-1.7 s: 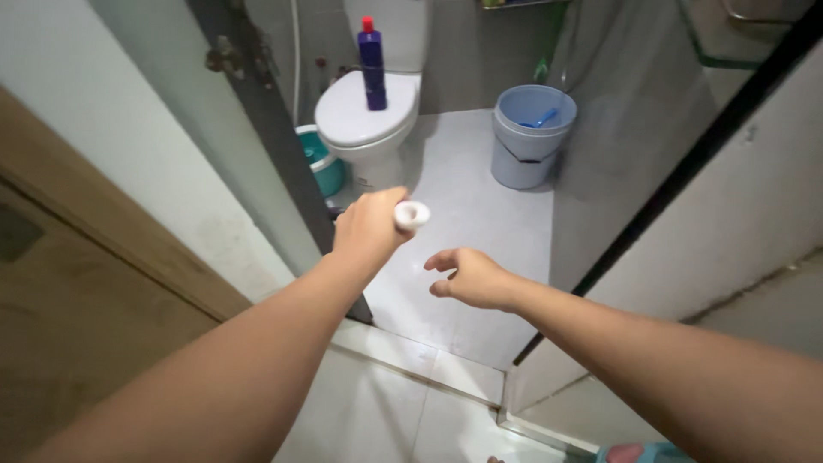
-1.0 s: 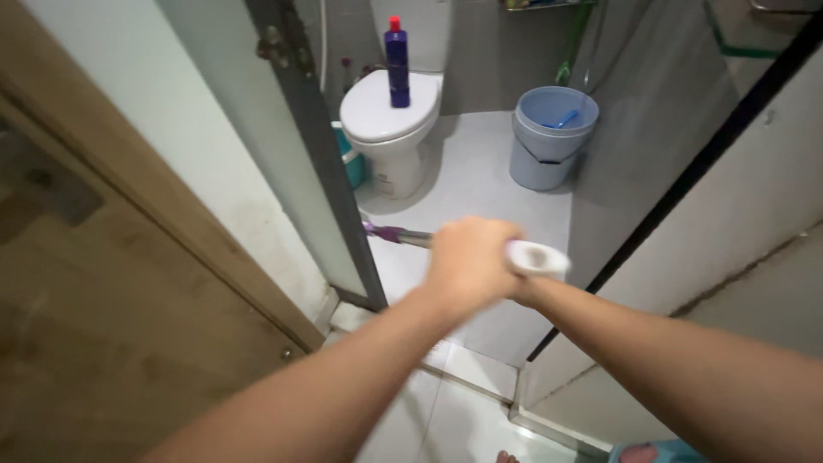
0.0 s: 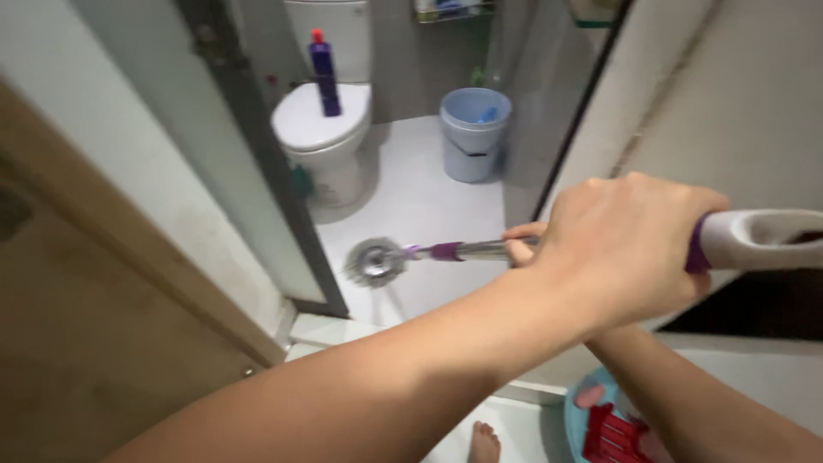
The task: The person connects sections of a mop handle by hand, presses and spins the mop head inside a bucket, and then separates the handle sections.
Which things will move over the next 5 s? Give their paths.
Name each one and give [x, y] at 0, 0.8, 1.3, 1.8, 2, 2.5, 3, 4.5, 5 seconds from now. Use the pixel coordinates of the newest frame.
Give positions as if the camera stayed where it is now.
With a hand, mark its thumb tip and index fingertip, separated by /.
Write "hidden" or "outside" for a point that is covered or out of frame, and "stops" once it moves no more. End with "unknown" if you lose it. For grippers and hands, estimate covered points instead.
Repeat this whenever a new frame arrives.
spin mop with purple and steel handle: [460, 251] [385, 240] [374, 269] [284, 292] [300, 290] [361, 312] [231, 358] [384, 141] [373, 196]
left hand: [693, 269]/[707, 240] [401, 292]/[398, 275] [375, 312]/[386, 288] [172, 421]/[189, 364] [179, 408]/[201, 355] [328, 419]/[339, 369] outside [389, 163]/[387, 149] [374, 237]/[381, 225]
right hand: [502, 251]/[497, 240] [475, 283]/[466, 256] [384, 300]/[378, 253] [312, 300]/[315, 292] [328, 294]/[324, 283] [388, 310]/[391, 290] [277, 352]/[287, 332] [390, 184]/[386, 153] [380, 245]/[376, 196]

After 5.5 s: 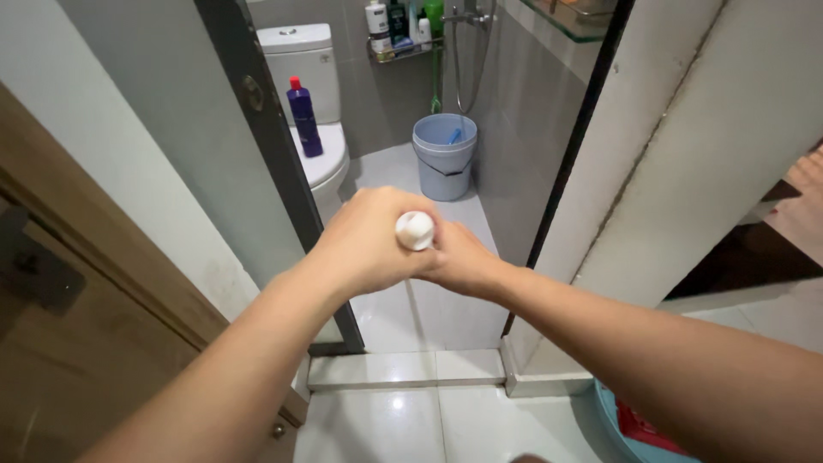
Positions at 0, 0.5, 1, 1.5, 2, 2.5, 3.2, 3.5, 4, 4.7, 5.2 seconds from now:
spin mop with purple and steel handle: [415, 231] [493, 215] [481, 204] [408, 180] [359, 133] [357, 109] [342, 79] [339, 72] [339, 70] [338, 53] [326, 38]
left hand: [438, 259]/[433, 242] [550, 226]/[519, 221] [544, 194]/[513, 205] [425, 174]/[421, 167] [372, 143]/[373, 136] [369, 116]/[369, 111] [351, 66]/[351, 57] [340, 51]/[340, 38] [332, 62]/[332, 52] [319, 25]/[319, 18] [302, 2]/[304, 1]
right hand: [400, 270]/[400, 237] [442, 246]/[440, 236] [438, 243]/[433, 232] [398, 203]/[395, 194] [401, 178]/[397, 170] [377, 154]/[373, 145] [335, 85]/[332, 92] [332, 89]/[333, 92] [345, 97]/[352, 93] [349, 77]/[347, 81] [342, 62]/[341, 66]

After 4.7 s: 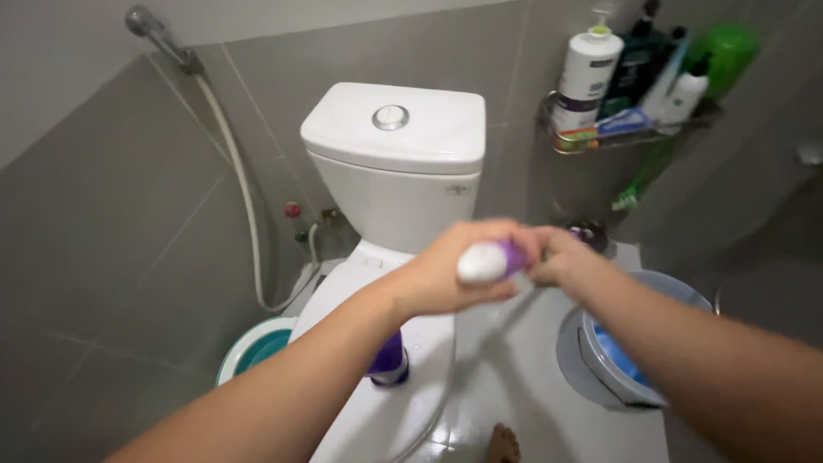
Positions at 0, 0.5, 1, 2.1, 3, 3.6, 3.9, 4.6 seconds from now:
spin mop with purple and steel handle: [530, 252] [511, 204] [525, 205] [444, 174] [526, 199] [543, 165] [542, 166] [565, 183]
left hand: [519, 294]/[528, 269] [483, 186]/[489, 180] [482, 176]/[489, 168] [410, 182]/[413, 165] [522, 207]/[531, 191] [547, 127]/[558, 115] [546, 128]/[558, 117] [552, 149]/[566, 137]
right hand: [526, 238]/[517, 242] [521, 208]/[515, 211] [538, 211]/[535, 212] [441, 183]/[426, 188] [502, 202]/[496, 195] [531, 180]/[534, 175] [533, 179]/[534, 181] [552, 195]/[554, 198]

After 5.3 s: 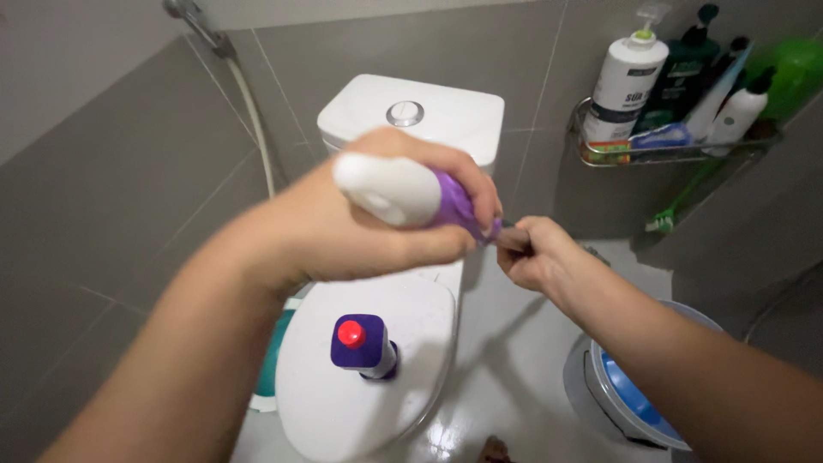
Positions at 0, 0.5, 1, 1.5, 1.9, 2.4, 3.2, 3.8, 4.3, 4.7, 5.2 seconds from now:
spin mop with purple and steel handle: [511, 238] [467, 381] outside outside outside outside [639, 235] [603, 172] [603, 144] [616, 204] [623, 364]
left hand: [462, 250]/[485, 234] outside outside outside outside unknown
right hand: [512, 227]/[523, 230] [473, 312]/[477, 309] [450, 399]/[426, 395] [525, 451]/[526, 409] outside [682, 443]/[666, 411] [806, 180]/[810, 186] [719, 93]/[714, 102] [685, 28]/[685, 46] [730, 90]/[735, 105] [788, 249]/[773, 279]

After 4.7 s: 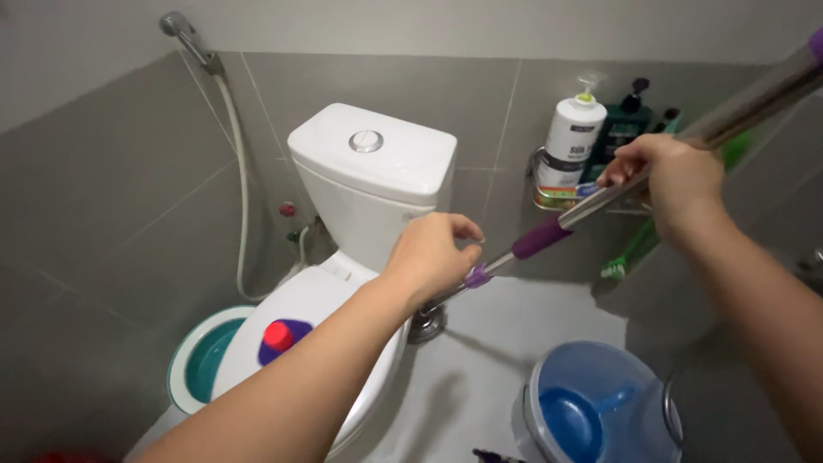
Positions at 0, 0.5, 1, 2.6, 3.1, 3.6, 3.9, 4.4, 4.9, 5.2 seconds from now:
spin mop with purple and steel handle: [541, 237] [520, 372] [457, 416] outside outside outside outside outside outside [38, 141]
left hand: [474, 250]/[476, 238] [465, 364]/[473, 337] [483, 438]/[466, 360] outside outside outside outside outside outside [8, 101]/[16, 105]
right hand: [630, 149]/[633, 162] [636, 278]/[626, 302] [500, 243]/[554, 280] outside unknown

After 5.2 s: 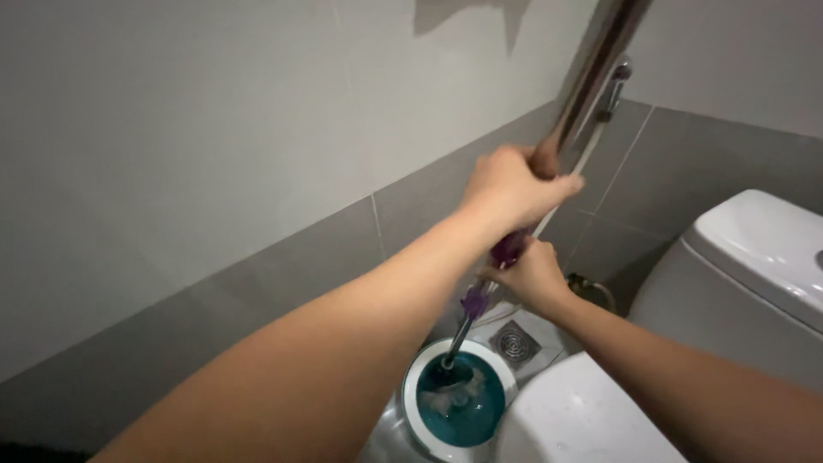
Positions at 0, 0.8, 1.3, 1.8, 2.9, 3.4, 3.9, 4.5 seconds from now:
spin mop with purple and steel handle: [525, 219] [529, 246] [507, 207] [494, 236] [493, 183] [501, 233] [495, 117] [500, 129]
left hand: [564, 193]/[542, 187] [591, 190]/[594, 183] [540, 139]/[542, 114] [551, 139]/[531, 140] [542, 82]/[551, 69] [541, 169]/[547, 146] [483, 262]/[458, 222] [536, 195]/[478, 195]
right hand: [484, 274]/[502, 264] [501, 292]/[519, 282] [487, 261]/[499, 261] [460, 286]/[472, 287] [467, 235]/[481, 243] [478, 271]/[487, 271] [459, 179]/[483, 193] [473, 251]/[477, 252]

